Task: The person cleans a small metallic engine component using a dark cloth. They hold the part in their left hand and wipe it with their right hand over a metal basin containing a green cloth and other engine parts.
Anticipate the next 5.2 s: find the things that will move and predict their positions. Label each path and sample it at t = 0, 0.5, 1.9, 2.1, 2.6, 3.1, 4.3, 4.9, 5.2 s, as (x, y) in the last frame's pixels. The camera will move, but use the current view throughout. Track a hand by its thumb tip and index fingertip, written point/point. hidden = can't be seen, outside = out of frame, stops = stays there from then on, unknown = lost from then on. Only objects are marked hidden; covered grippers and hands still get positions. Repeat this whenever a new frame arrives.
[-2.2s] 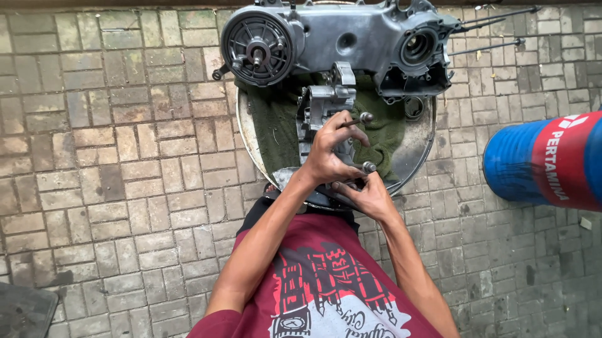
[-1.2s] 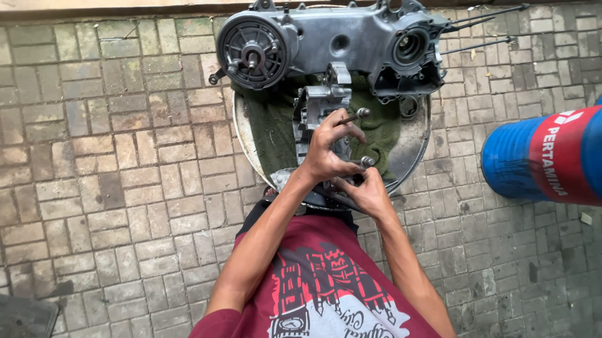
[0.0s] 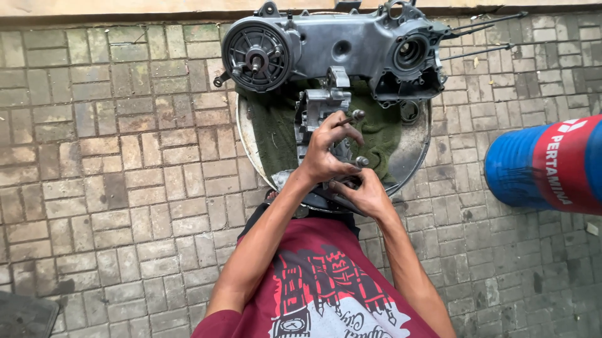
right hand: (329, 184)/(333, 180) (330, 180)/(334, 182) (334, 186)/(337, 184) (331, 180)/(335, 179) (332, 174)/(341, 184) (327, 176)/(331, 173) (332, 172)/(337, 164) stops

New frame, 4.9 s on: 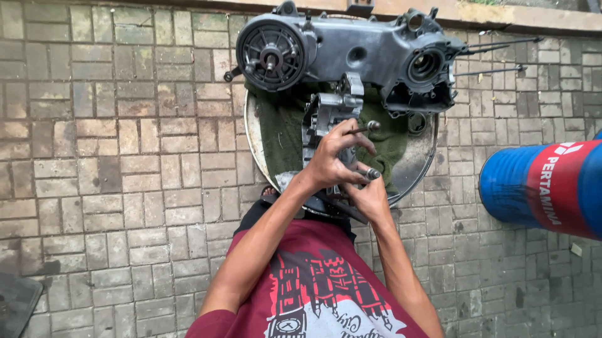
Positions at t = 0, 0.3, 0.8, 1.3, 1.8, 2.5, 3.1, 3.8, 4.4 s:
small silver crankcase half with two long studs: (332, 143) (332, 140) (339, 140) (347, 139) (346, 138) (343, 138) (338, 137) (352, 134) (353, 145)
small dark cleaning cloth: hidden hidden hidden (379, 179) (354, 186) (349, 184) (358, 186) (386, 188) (409, 170)
left hand: (377, 183)/(376, 151) (372, 181)/(372, 148) (379, 183)/(379, 150) (376, 180)/(379, 158) (376, 179)/(377, 157) (377, 178)/(376, 151) (371, 175)/(369, 146) (401, 165)/(375, 153) (412, 172)/(392, 163)
right hand: (339, 181)/(343, 175) (341, 179)/(342, 173) (335, 187)/(344, 189) (361, 179)/(362, 173) (337, 175)/(341, 169) (331, 177)/(338, 183) (344, 175)/(350, 177) (373, 171)/(373, 176) (407, 162)/(405, 156)

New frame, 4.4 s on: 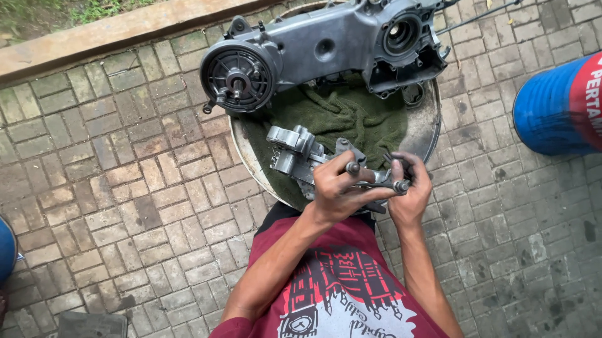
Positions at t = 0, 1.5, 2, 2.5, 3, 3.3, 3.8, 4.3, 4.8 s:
small silver crankcase half with two long studs: (325, 171) (328, 190) (330, 189) (330, 188) (329, 189) (330, 188) stops
small dark cleaning cloth: (403, 166) (375, 212) (374, 216) (373, 214) (379, 207) (378, 207) (380, 206) (374, 212) (385, 201)
left hand: (392, 185)/(370, 180) (394, 204)/(375, 196) (396, 203)/(375, 194) (396, 199)/(376, 193) (395, 198)/(376, 192) (397, 195)/(377, 190) (396, 194)/(375, 190) (398, 194)/(380, 187) (400, 191)/(380, 183)
right hand: (398, 159)/(395, 152) (366, 200)/(369, 211) (361, 205)/(360, 209) (362, 203)/(362, 212) (370, 194)/(368, 203) (368, 195)/(367, 202) (367, 197)/(370, 203) (360, 205)/(365, 211) (368, 190)/(377, 198)

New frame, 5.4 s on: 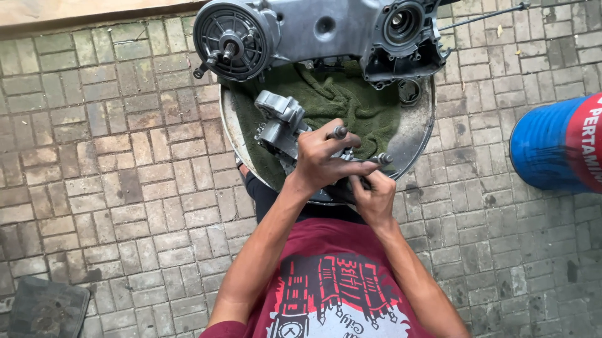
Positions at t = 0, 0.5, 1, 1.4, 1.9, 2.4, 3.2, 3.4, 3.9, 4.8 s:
small dark cleaning cloth: (364, 182) (356, 189) (353, 195) (358, 184) (353, 193) (351, 197) (346, 198) (351, 188) (335, 193) (351, 191)
left hand: (377, 159)/(358, 148) (374, 160)/(356, 150) (378, 161)/(358, 148) (378, 160)/(359, 146) (379, 161)/(357, 149) (378, 163)/(357, 150) (380, 157)/(358, 146) (379, 159)/(359, 148) (379, 160)/(359, 147) (371, 166)/(370, 146)
right hand: (353, 172)/(355, 179) (344, 181)/(346, 188) (339, 183)/(339, 185) (346, 173)/(345, 176) (340, 183)/(338, 182) (337, 186)/(337, 187) (336, 184)/(336, 187) (342, 176)/(342, 182) (325, 189)/(328, 190) (350, 192)/(352, 179)

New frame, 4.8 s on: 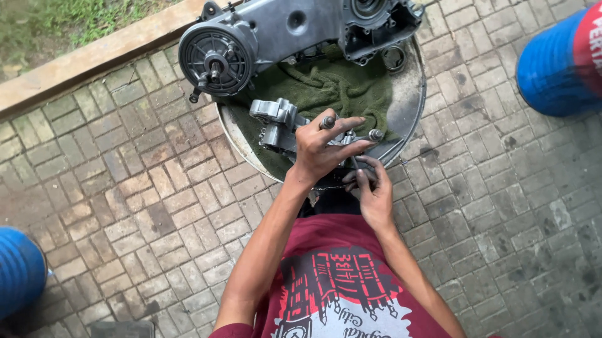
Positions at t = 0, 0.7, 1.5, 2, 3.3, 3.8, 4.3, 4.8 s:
small silver crankcase half with two long studs: (308, 138) (303, 148) (301, 151) (303, 150) (321, 134) (311, 137) stops
small dark cleaning cloth: (359, 169) (344, 193) (344, 193) (337, 200) hidden hidden hidden hidden
left hand: (369, 140)/(362, 124) (365, 149)/(349, 144) (363, 158)/(344, 153) (362, 154)/(344, 151) (362, 138)/(347, 140) (368, 141)/(348, 142) (368, 140)/(349, 137) (372, 136)/(353, 135)
right hand: (359, 171)/(358, 158) (340, 184)/(340, 167) (341, 186)/(340, 170) (332, 191)/(321, 197) (367, 160)/(369, 162) (347, 154)/(354, 152) (342, 161)/(350, 158) (361, 151)/(363, 146)

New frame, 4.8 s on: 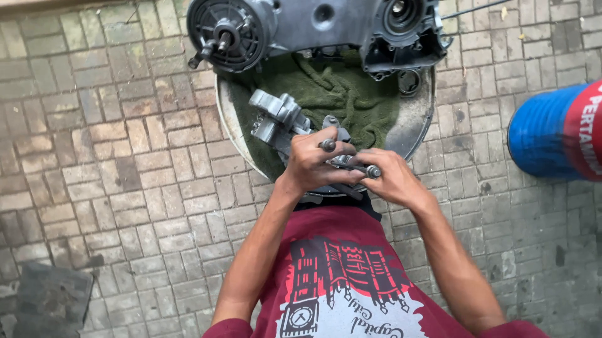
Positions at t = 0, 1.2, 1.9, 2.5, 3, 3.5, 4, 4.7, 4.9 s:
small silver crankcase half with two long studs: (303, 144) (297, 153) (287, 158) (291, 152) (291, 153) (292, 153) (290, 151) (287, 155) (287, 155)
small dark cleaning cloth: hidden (359, 179) (350, 187) (347, 189) (348, 185) (350, 177) (353, 178) (354, 185) (354, 178)
left hand: (370, 164)/(351, 158) (372, 165)/(358, 152) (363, 176)/(349, 166) (365, 170)/(353, 159) (360, 169)/(352, 159) stops
right hand: (353, 172)/(356, 167) (338, 174)/(350, 170) (334, 181)/(343, 186) (333, 181)/(332, 182) (332, 177)/(333, 173) (337, 172)/(337, 166) (338, 169)/(340, 166) (339, 178)/(341, 174) (337, 175)/(343, 171)

